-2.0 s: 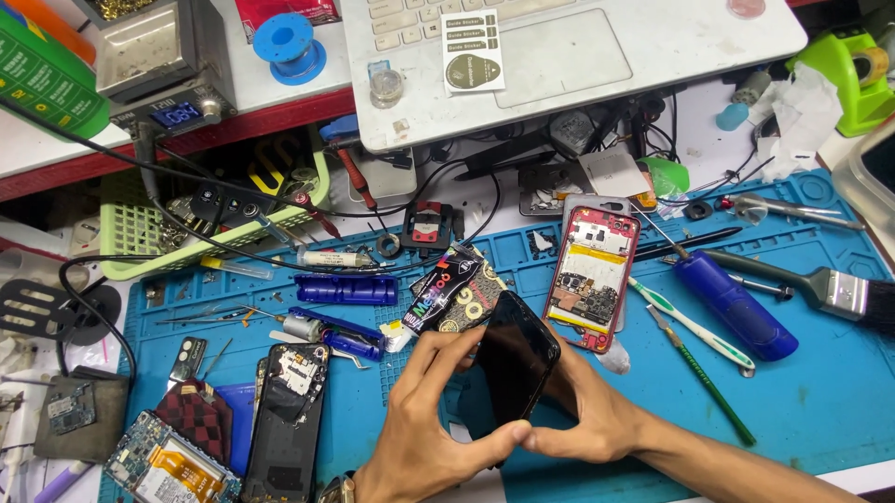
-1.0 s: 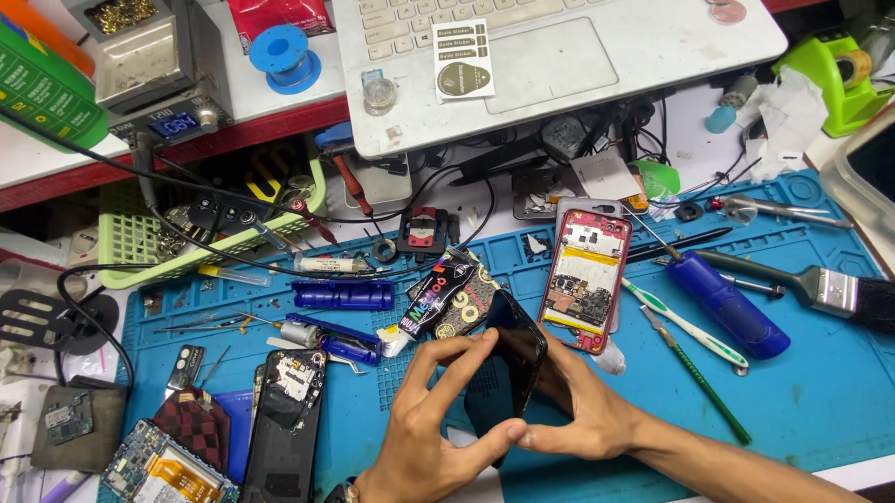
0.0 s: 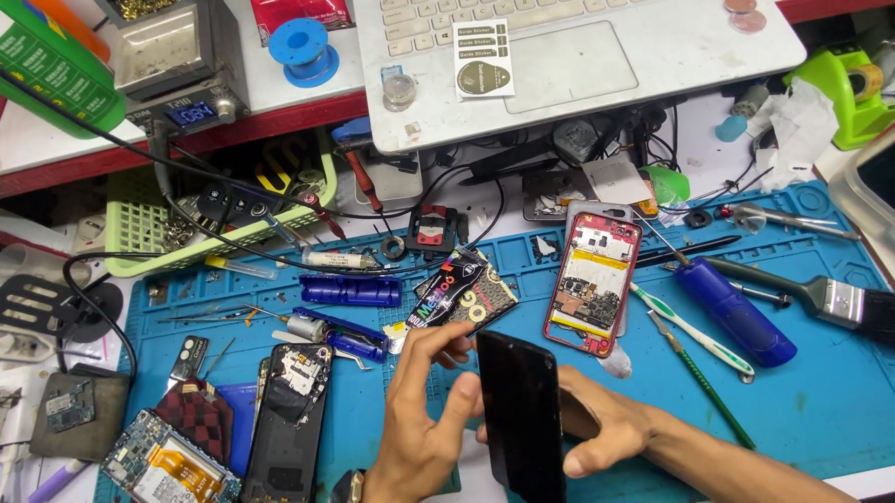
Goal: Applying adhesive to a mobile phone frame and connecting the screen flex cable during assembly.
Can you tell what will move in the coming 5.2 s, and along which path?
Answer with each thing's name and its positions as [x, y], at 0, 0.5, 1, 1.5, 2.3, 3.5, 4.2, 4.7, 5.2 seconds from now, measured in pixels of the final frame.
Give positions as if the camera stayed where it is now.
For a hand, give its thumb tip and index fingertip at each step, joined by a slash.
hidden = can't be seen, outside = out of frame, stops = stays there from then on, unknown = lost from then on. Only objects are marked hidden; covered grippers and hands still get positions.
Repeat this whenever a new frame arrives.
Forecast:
black phone screen and frame assembly: [522, 416] [516, 435] [500, 433] [503, 421] [476, 384] [502, 304] stops
left hand: [470, 374]/[475, 327] [458, 360]/[472, 377] [459, 358]/[462, 381] [466, 366]/[476, 385] [453, 348]/[456, 341] [484, 370]/[484, 363] [476, 357]/[477, 360] [487, 365]/[478, 380] [486, 364]/[475, 386]
right hand: [565, 462]/[485, 400] [568, 472]/[464, 399] [529, 441]/[477, 397] [518, 393]/[518, 379] [492, 439]/[483, 371] [523, 365]/[494, 346] [514, 371]/[491, 346] [515, 364]/[515, 363] [522, 357]/[500, 356]

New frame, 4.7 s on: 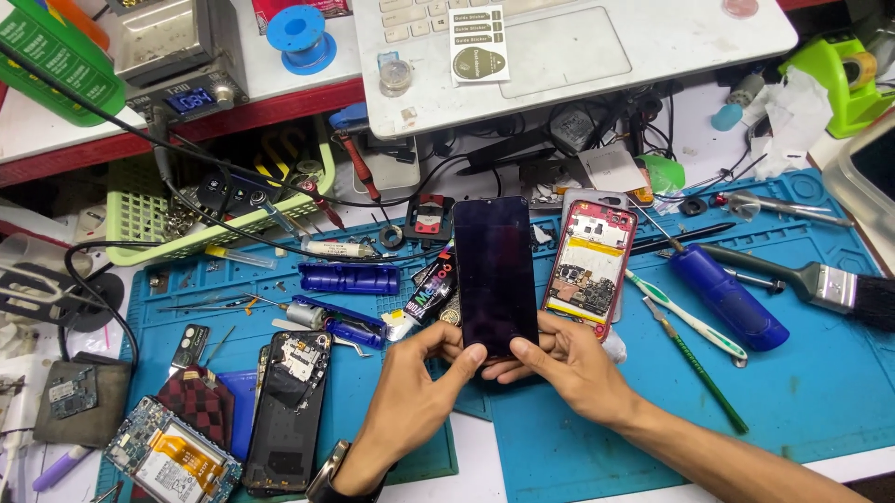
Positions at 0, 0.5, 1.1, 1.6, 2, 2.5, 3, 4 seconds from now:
black phone screen and frame assembly: [496, 281] [494, 283] [496, 289] [496, 287] [490, 282] [489, 283] [486, 290] [486, 312]
left hand: [481, 346]/[472, 362] [480, 346]/[470, 368] [474, 341]/[460, 367] [471, 339]/[458, 367] [472, 338]/[460, 367] [471, 340]/[455, 369] [471, 340]/[478, 352] [475, 349]/[472, 356]
right hand: [509, 346]/[509, 345] [516, 338]/[495, 340] [535, 346]/[488, 340] [513, 375]/[482, 339] [510, 361]/[485, 334] [509, 370]/[489, 351] [506, 382]/[496, 356] [517, 379]/[516, 349]

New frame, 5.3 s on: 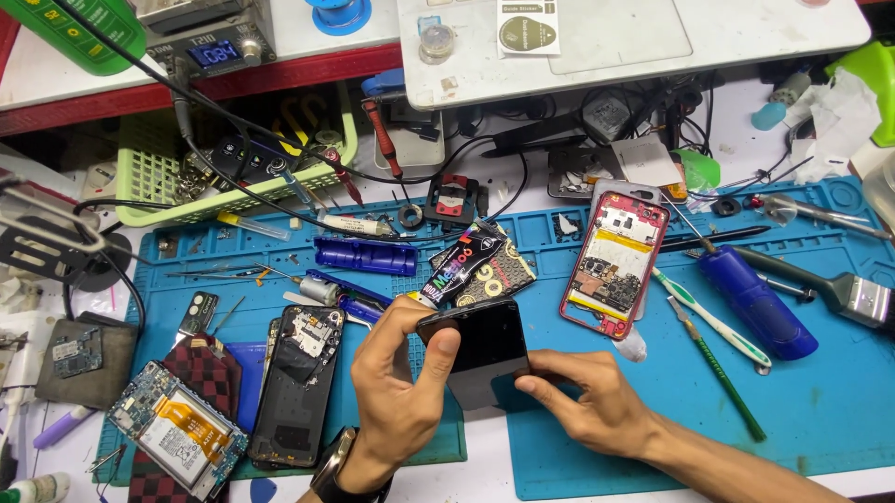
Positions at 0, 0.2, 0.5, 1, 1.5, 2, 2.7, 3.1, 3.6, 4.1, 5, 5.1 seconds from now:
black phone screen and frame assembly: [480, 352] [475, 349] [468, 362] [464, 365] [465, 368] [467, 371] [469, 374] [469, 375] [483, 346] [480, 347] [470, 359] [470, 359]
left hand: [451, 330]/[445, 338] [440, 321]/[436, 292] [446, 327]/[455, 320] [453, 331]/[451, 331] [454, 333]/[453, 333] [461, 333]/[457, 330] [458, 333]/[459, 332] [459, 330]/[460, 330] [462, 324]/[445, 300] [454, 319]/[447, 304] stops
right hand: [520, 385]/[512, 362] [522, 383]/[517, 350] [525, 381]/[511, 347] [525, 386]/[510, 347] [521, 391]/[509, 357] [518, 394]/[511, 368] [516, 395]/[514, 380] [516, 395]/[515, 386] [526, 371]/[520, 366] [522, 372]/[513, 362] [511, 383]/[503, 367] [510, 384]/[502, 367]

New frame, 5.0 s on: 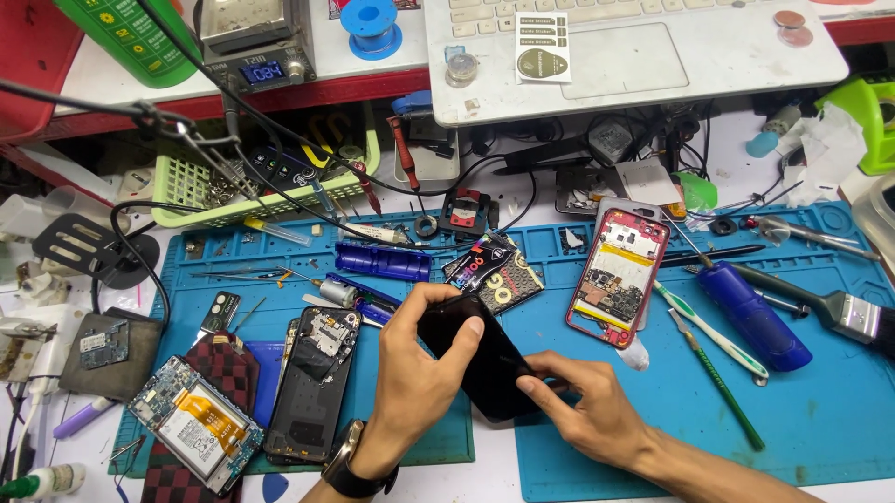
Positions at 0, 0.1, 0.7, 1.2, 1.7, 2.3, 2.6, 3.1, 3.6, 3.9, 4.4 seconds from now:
black phone screen and frame assembly: [482, 358] [482, 358] [510, 319] [512, 325] [503, 340] [488, 366] [497, 389] [534, 411] stops
left hand: [475, 321]/[464, 305] [474, 325]/[465, 308] [503, 337]/[465, 265] [518, 350]/[470, 261] [510, 338]/[466, 265] [459, 306]/[473, 268] [461, 302]/[500, 295] [532, 342]/[542, 326] [528, 379]/[524, 325] [533, 384]/[529, 331] [531, 379]/[530, 328]
right hand: [520, 383]/[512, 369] [520, 384]/[511, 369] [548, 359]/[543, 343] [532, 372]/[528, 337] [531, 406]/[526, 351] [548, 349]/[533, 352] [556, 344]/[558, 363] [572, 328]/[573, 318] [604, 292]/[615, 277] [603, 312]/[629, 246] [609, 308]/[632, 276]

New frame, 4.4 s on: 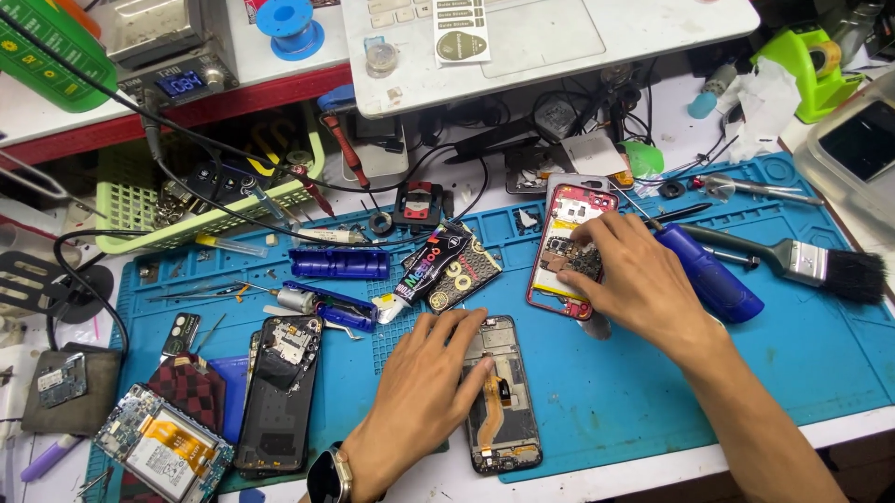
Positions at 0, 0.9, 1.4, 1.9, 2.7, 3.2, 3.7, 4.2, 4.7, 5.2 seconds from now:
small phone motherboard: [572, 258] [481, 335] stops
left hand: [487, 360]/[484, 311] [462, 325]/[469, 316] [453, 335]/[468, 310] [456, 339]/[461, 317] [455, 338]/[460, 317] [457, 339]/[462, 318] [458, 336]/[462, 315] [452, 335]/[463, 312] [458, 338]/[462, 319] [457, 336]/[461, 321]
right hand: [561, 281]/[580, 247] [505, 334]/[494, 314] [508, 355]/[490, 317] [511, 355]/[495, 311] [507, 356]/[499, 317] [510, 348]/[500, 316] [505, 350]/[494, 317] [508, 354]/[500, 321] stops

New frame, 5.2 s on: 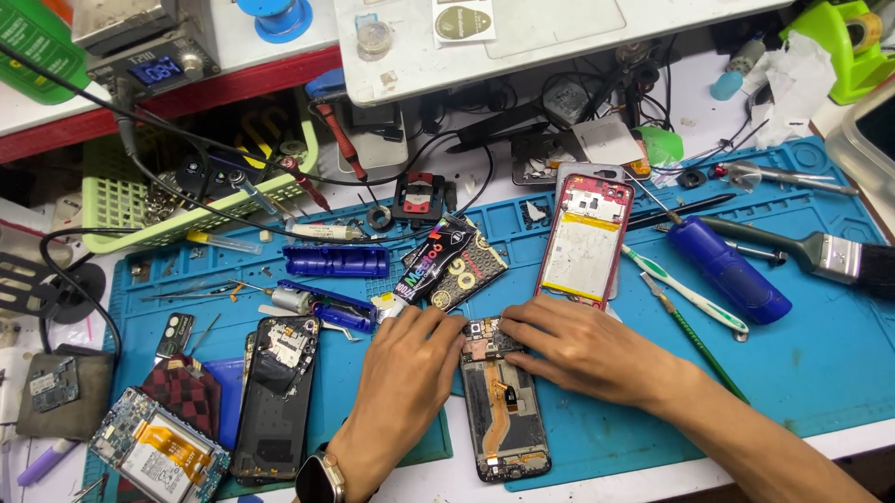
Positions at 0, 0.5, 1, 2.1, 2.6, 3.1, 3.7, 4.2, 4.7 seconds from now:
left hand: [460, 338]/[464, 322] [459, 338]/[463, 323] [472, 343]/[465, 324] [471, 344]/[466, 326] [477, 351]/[476, 345] [481, 352]/[482, 330] [464, 355]/[484, 321] [452, 349]/[484, 322] [482, 349]/[483, 326]
right hand: [510, 359]/[500, 326] [506, 358]/[498, 328] [518, 355]/[498, 327] [517, 347]/[509, 325] [517, 350]/[509, 325] [512, 357]/[504, 317] [515, 359]/[507, 323] [523, 346]/[505, 321] [509, 398]/[504, 330]

